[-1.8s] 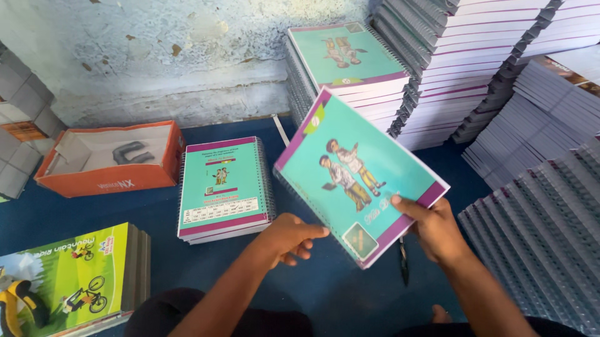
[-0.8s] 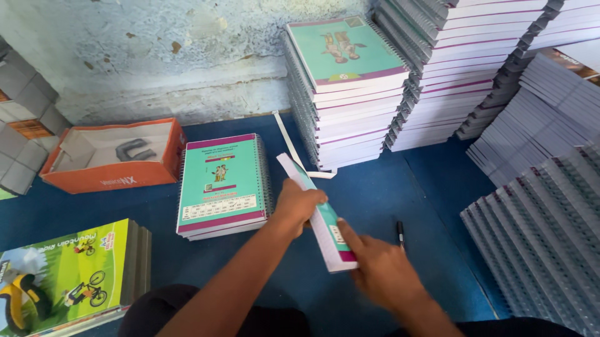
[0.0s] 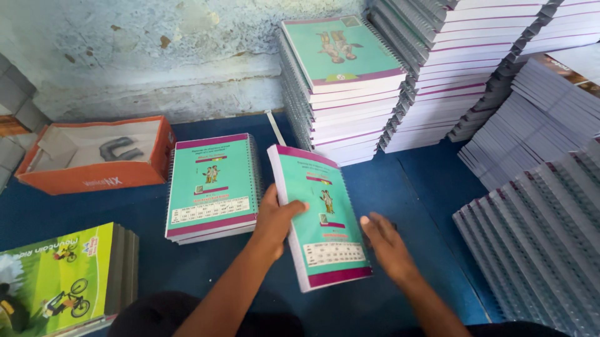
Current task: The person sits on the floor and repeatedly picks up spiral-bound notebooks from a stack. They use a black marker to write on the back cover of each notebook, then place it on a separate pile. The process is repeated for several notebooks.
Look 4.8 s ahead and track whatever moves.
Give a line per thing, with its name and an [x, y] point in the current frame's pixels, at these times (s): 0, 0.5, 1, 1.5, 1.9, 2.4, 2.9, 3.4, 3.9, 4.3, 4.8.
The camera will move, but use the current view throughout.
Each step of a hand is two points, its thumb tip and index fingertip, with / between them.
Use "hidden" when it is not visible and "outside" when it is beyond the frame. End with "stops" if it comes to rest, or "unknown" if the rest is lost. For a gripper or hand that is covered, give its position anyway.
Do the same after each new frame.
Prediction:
teal and purple spiral notebook: [322, 217] [329, 226] [330, 232] [327, 233] [333, 234] stops
black marker: [390, 217] [390, 217] [390, 217] [390, 217] [390, 217] [397, 219] [376, 237] [367, 243] stops
left hand: [306, 206]/[298, 184] [303, 215]/[295, 196] [305, 220]/[303, 205] [302, 225]/[299, 209] [307, 226]/[295, 214] stops
right hand: [366, 221]/[371, 214] [360, 237]/[367, 223] [360, 243]/[374, 227] [365, 236]/[376, 228] [390, 250]/[407, 261] [401, 243]/[407, 253] [371, 252]/[364, 247] [360, 261]/[357, 261] stops

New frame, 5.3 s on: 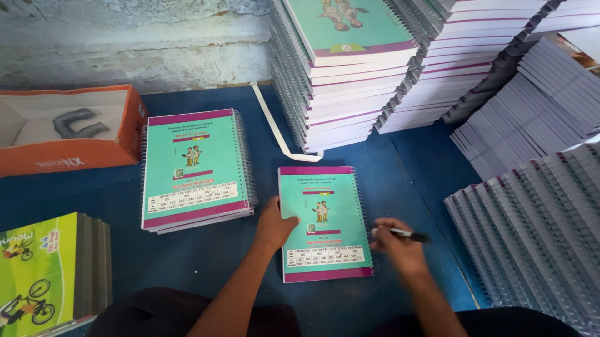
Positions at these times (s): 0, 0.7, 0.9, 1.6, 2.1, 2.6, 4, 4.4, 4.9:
teal and purple spiral notebook: [324, 223] [326, 223] [326, 223] [327, 221] [334, 215] [353, 218] [365, 237] [364, 243] [343, 225]
black marker: [401, 234] [399, 222] [398, 224] [396, 219] stops
left hand: [297, 219]/[283, 198] [297, 218]/[282, 196] [297, 219]/[282, 197] [304, 212]/[297, 204] [325, 207]/[318, 186] [348, 212]/[361, 184] [357, 234]/[370, 211] [342, 242]/[343, 204] [294, 249]/[279, 231]
right hand: [379, 228]/[376, 224] [389, 233]/[401, 241] [386, 234]/[400, 247] [362, 236]/[376, 226] [367, 233]/[378, 220] [420, 206]/[432, 193] [372, 250]/[370, 212] [371, 247]/[365, 212] [364, 233]/[371, 202]

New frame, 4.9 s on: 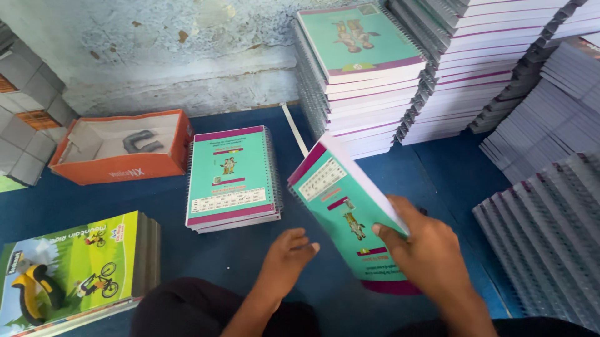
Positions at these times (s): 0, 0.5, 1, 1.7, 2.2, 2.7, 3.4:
teal and purple spiral notebook: [356, 219] [318, 165] [249, 152] [222, 166] stops
left hand: [316, 247]/[304, 232] [264, 187]/[271, 177] [208, 154]/[212, 148] [187, 168]/[181, 162] [191, 171]/[182, 166] stops
right hand: [376, 225]/[382, 199] [347, 176]/[353, 152] [274, 152]/[283, 147] [241, 168]/[253, 166] [238, 170]/[253, 168] [251, 169]/[261, 164] [252, 169]/[262, 164]

